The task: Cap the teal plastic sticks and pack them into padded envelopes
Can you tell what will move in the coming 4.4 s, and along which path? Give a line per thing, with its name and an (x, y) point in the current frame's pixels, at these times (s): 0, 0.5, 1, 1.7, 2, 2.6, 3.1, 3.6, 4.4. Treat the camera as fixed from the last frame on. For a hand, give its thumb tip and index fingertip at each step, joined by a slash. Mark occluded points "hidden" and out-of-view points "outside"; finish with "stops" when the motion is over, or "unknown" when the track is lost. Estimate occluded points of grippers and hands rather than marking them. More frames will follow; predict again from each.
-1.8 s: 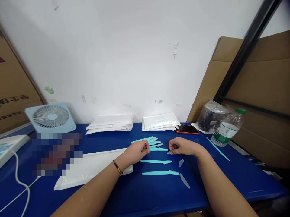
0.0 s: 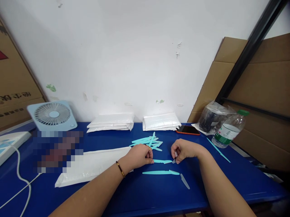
bunch of teal plastic sticks: (150, 142) (150, 142) (150, 142) (150, 142) (150, 142) (150, 142) (156, 143) (180, 170) (193, 197)
teal plastic stick: (161, 172) (161, 172) (161, 172) (167, 171) (166, 171) (166, 171) (159, 170) hidden hidden
clear plastic cap: (185, 181) (185, 181) (185, 181) (182, 176) (182, 175) (182, 172) (175, 171) hidden hidden
left hand: (154, 163)/(151, 160) (154, 163)/(151, 161) (154, 161)/(151, 160) (162, 175)/(159, 172) (161, 174)/(158, 172) (160, 172)/(158, 172) (159, 156)/(147, 133) (167, 178)/(167, 153) unknown
right hand: (178, 165)/(173, 158) (175, 161)/(173, 157) (174, 160)/(170, 155) (184, 180)/(185, 182) (186, 177)/(185, 180) (189, 175)/(187, 175) (180, 172)/(178, 172) (176, 168)/(172, 150) (167, 175)/(166, 162)

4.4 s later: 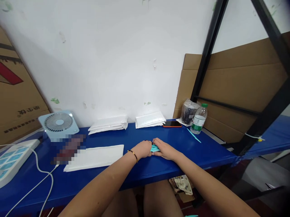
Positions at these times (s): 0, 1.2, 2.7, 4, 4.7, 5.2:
white padded envelope: (95, 157) (95, 157) (95, 157) (136, 165) (149, 170) (151, 181)
bunch of teal plastic sticks: (155, 148) (156, 193) (161, 173) (177, 141) (168, 135) (157, 150)
right hand: (152, 154)/(152, 147) (150, 172)/(147, 174) (166, 179)/(160, 190) (175, 134)/(173, 139) (162, 133)/(160, 140) (158, 179)/(148, 159)

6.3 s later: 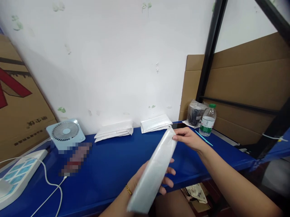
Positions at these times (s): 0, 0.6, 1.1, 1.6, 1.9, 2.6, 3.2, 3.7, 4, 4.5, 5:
white padded envelope: (154, 171) (117, 117) (121, 121) stops
white padded envelope: (156, 122) (156, 122) (155, 122) (150, 152) (144, 145) (130, 132) (115, 132) (120, 140) (117, 138) (102, 131) (119, 164)
teal plastic stick: hidden hidden hidden hidden hidden hidden hidden (134, 144) (141, 145) (153, 148) (155, 153)
left hand: (158, 159)/(171, 163) (106, 125)/(103, 123) (121, 131)/(117, 127) (138, 137)/(146, 138) (133, 131)/(133, 130) (128, 125)/(127, 121) (116, 128)/(114, 122) (105, 133)/(112, 127) (106, 134)/(111, 128) (111, 131)/(111, 122) (129, 180)/(137, 151)
right hand: (174, 137)/(170, 137) (134, 116)/(133, 119) (165, 116)/(167, 117) (169, 160)/(161, 158) (174, 150)/(169, 145) (154, 137)/(157, 143) (156, 136)/(158, 140) (157, 132)/(156, 132) (137, 149)/(138, 145) (161, 153)/(162, 152) (165, 140)/(164, 137)

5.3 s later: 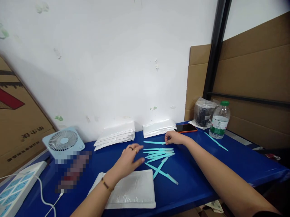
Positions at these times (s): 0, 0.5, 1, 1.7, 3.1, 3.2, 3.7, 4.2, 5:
teal plastic stick: hidden hidden hidden hidden (159, 155) (159, 155) (155, 149) (155, 148) hidden
left hand: (144, 159)/(145, 147) (144, 145)/(146, 144) (148, 150)/(147, 152) (149, 149)/(149, 150) (154, 157)/(150, 156) (154, 157)/(150, 158) (148, 150)/(145, 152) (152, 153)/(150, 152) (155, 160)/(151, 161)
right hand: (166, 144)/(167, 144) (168, 142)/(168, 142) (164, 149)/(164, 149) (166, 149)/(166, 149) (169, 154)/(169, 153) (168, 155)/(168, 153) (166, 149)/(166, 148) (170, 154)/(170, 152) (169, 159)/(169, 156)

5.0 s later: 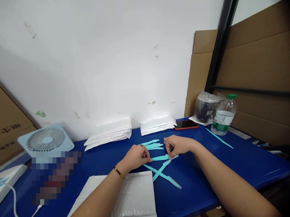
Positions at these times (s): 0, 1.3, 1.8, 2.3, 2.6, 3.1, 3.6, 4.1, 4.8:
teal plastic stick: (162, 175) (162, 175) (162, 175) (157, 157) (156, 162) stops
teal plastic stick: (161, 170) (155, 163) (152, 155) hidden hidden hidden hidden hidden hidden
teal plastic stick: hidden hidden hidden hidden hidden (150, 144) (150, 142) (150, 140) (152, 136)
clear plastic cap: hidden hidden hidden hidden hidden (164, 143) (164, 144) (161, 139) (161, 136)
left hand: (155, 160)/(150, 161) (156, 161)/(152, 162) (154, 163)/(151, 155) (150, 160)/(145, 159) (148, 149)/(148, 143) (145, 149)/(145, 151) (142, 142)/(143, 145) (141, 141)/(142, 144) (143, 141)/(144, 138)
right hand: (171, 159)/(170, 156) (170, 164)/(168, 160) (170, 145)/(171, 144) (176, 161)/(177, 158) (169, 136)/(165, 138) (170, 143)/(168, 143) (167, 145)/(166, 143) (164, 139)/(164, 139) (162, 136)/(160, 136)

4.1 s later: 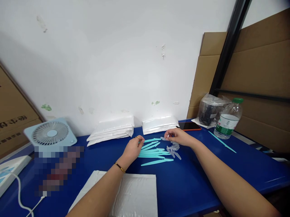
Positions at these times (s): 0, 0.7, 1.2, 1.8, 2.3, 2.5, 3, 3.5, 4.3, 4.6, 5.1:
teal plastic stick: (150, 144) (150, 144) (153, 143) (155, 142) (155, 141) (156, 138) stops
teal plastic stick: hidden (155, 146) (155, 146) (155, 146) (155, 146) (155, 146) (155, 143) (156, 141) (157, 140) (154, 140) (154, 140)
clear plastic cap: hidden hidden (170, 138) (162, 141) (162, 141) (166, 137) hidden hidden hidden hidden hidden
clear plastic cap: hidden hidden hidden hidden hidden hidden (171, 140) (166, 140) (164, 140) hidden hidden
clear plastic cap: hidden hidden hidden hidden hidden hidden hidden hidden (176, 144) (173, 143) (165, 142)
left hand: (143, 140)/(144, 143) (145, 140)/(146, 137) (154, 150)/(152, 147) (155, 150)/(155, 143) (156, 151)/(155, 142) (152, 147)/(152, 142) (154, 151)/(153, 147) (156, 152)/(153, 146) (153, 148)/(153, 142) (153, 152)/(152, 151) (157, 154)/(155, 146)
right hand: (166, 139)/(166, 139) (164, 136)/(162, 136) (173, 138)/(171, 138) (163, 140)/(161, 142) (164, 140)/(162, 141) (170, 136)/(168, 136) (172, 139)/(172, 140) (168, 139)/(166, 140) (170, 137)/(169, 137) (176, 144)/(175, 143) (166, 143)/(165, 142)

